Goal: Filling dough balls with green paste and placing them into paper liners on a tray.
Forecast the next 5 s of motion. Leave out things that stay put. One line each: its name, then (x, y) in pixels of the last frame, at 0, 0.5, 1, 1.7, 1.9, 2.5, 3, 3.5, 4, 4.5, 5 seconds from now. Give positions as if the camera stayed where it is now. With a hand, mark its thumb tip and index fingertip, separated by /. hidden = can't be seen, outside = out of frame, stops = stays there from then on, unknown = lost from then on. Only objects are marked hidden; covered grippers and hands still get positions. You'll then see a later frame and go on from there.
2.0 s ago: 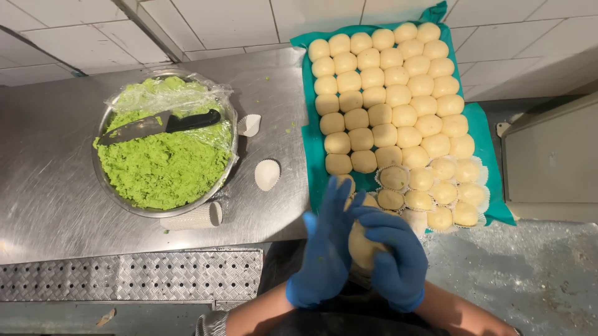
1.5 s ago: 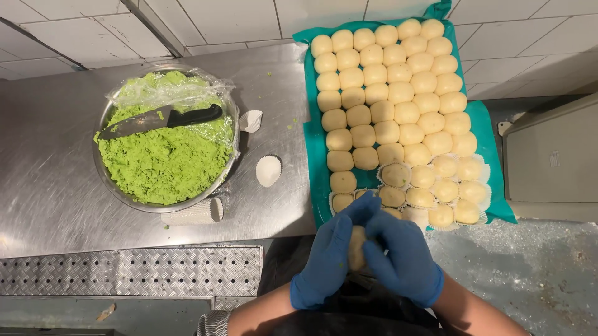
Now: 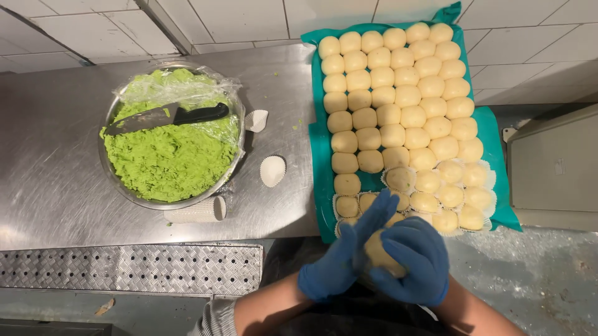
round filled dough ball: (384, 252) (373, 241) (341, 246) (361, 220) (375, 226) hidden hidden hidden hidden hidden hidden
white paper liner: (273, 171) (273, 171) (273, 171) (273, 171) (279, 169) (342, 201) (351, 204) (354, 200) (327, 209) (353, 214) (382, 218)
left hand: (349, 224)/(389, 196) (286, 207)/(371, 171) (271, 186)/(354, 152) (303, 165)/(297, 143) (281, 169)/(272, 156) (331, 187)/(336, 177) (339, 189)/(345, 180) (347, 195)/(350, 182) (312, 195)/(332, 190) unknown
right hand: (372, 270)/(386, 243) (356, 250)/(366, 216) (332, 265)/(325, 242) (355, 214)/(351, 208) (370, 212)/(364, 204) (366, 200)/(353, 179) (373, 209)/(362, 188) (367, 209)/(369, 197) (345, 207)/(347, 200) unknown

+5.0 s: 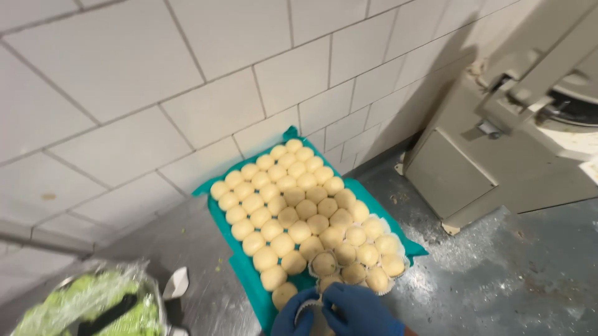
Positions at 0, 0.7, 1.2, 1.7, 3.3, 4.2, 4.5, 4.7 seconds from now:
round filled dough ball: hidden (327, 294) (327, 298) (319, 296) hidden (301, 279) stops
white paper liner: (315, 316) (320, 308) (324, 302) (317, 300) hidden hidden hidden hidden
right hand: (326, 309)/(330, 303) (337, 293)/(316, 275) (327, 309)/(319, 281) (332, 297)/(327, 268) (274, 295)/(289, 283) unknown

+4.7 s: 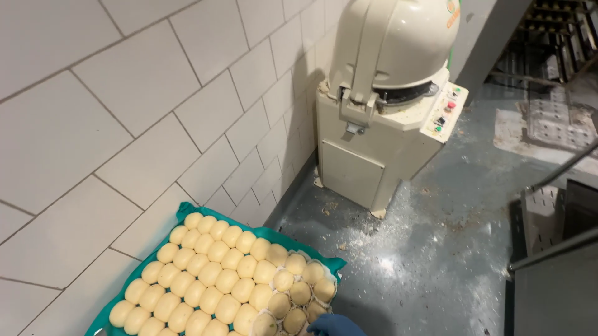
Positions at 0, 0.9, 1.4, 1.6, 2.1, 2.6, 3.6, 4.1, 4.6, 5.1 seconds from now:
right hand: outside/(313, 328) outside outside outside outside outside outside outside outside outside

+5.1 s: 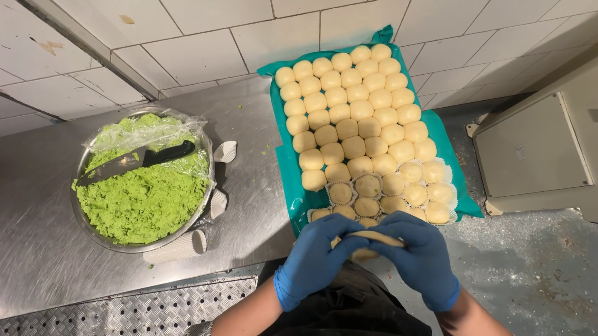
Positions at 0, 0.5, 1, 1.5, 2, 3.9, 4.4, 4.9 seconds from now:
pale dough piece: (370, 239) (376, 238) (377, 240) (375, 242) (345, 249) (138, 279) (130, 282) (114, 277)
black-handled kitchen knife: (137, 161) (137, 161) (137, 161) (137, 161) (137, 161) hidden hidden (164, 157)
left hand: (363, 243)/(361, 230) (369, 249)/(360, 227) (372, 248)/(360, 232) (366, 251)/(358, 238) (334, 255)/(336, 213) (114, 277)/(142, 265) (109, 278)/(134, 265) (90, 278)/(117, 264)
right hand: (375, 244)/(374, 232) (380, 239)/(378, 231) (381, 252)/(379, 223) (373, 265)/(370, 231) (357, 253)/(349, 232) unknown

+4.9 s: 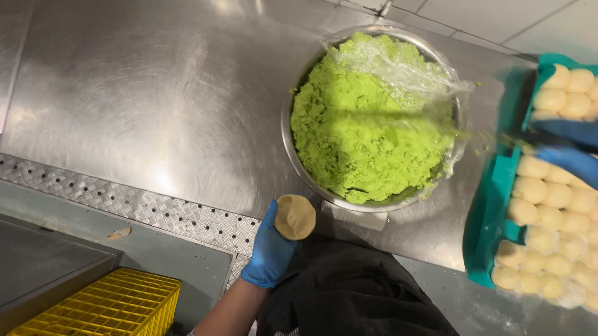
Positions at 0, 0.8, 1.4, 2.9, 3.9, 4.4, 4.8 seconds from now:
pale dough piece: (294, 217) (304, 217) (316, 206) (278, 209) (295, 201) (305, 202) (310, 198)
black-handled kitchen knife: (458, 131) (395, 109) (395, 109) (395, 109) hidden hidden hidden
small lump of green paste: hidden hidden hidden (280, 207) (297, 200) (306, 200) (311, 195)
left hand: (272, 207)/(293, 200) (280, 205)/(303, 199) (296, 191)/(315, 185) (261, 203)/(277, 190) (270, 190)/(293, 181) (282, 188)/(304, 181) (286, 184)/(309, 178)
right hand: (533, 134)/(525, 112) (354, 210)/(357, 191) (368, 196)/(369, 184) (350, 188)/(336, 175) unknown

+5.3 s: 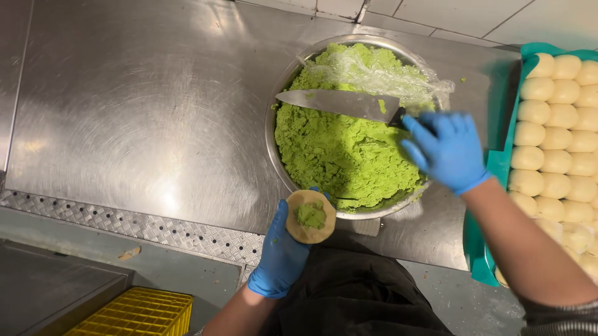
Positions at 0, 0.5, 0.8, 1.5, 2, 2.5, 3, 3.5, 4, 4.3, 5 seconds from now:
pale dough piece: (310, 217) (306, 219) (307, 218) (311, 215) (334, 205) (355, 228) (384, 230) (395, 257) (392, 254) (428, 268) outside
small lump of green paste: (310, 216) (307, 218) (308, 217) (311, 214) (336, 199) (357, 225) (382, 231) (393, 253) (391, 248) (428, 261) outside
left hand: (301, 214)/(311, 197) (293, 214)/(310, 199) (295, 212)/(310, 198) (290, 204)/(316, 195) (313, 189)/(343, 183) (352, 224)/(369, 204) (394, 252)/(400, 220) (405, 275)/(420, 250) (405, 260)/(409, 240) (444, 276)/(445, 246) outside
right hand: (401, 146)/(397, 125) (376, 157)/(377, 142) (386, 153)/(387, 141) (392, 172)/(391, 152) (349, 226)/(345, 203) (392, 241)/(382, 228) (411, 234)/(408, 222) (419, 267)/(419, 234) (422, 258)/(418, 250) (453, 279)/(453, 270) outside

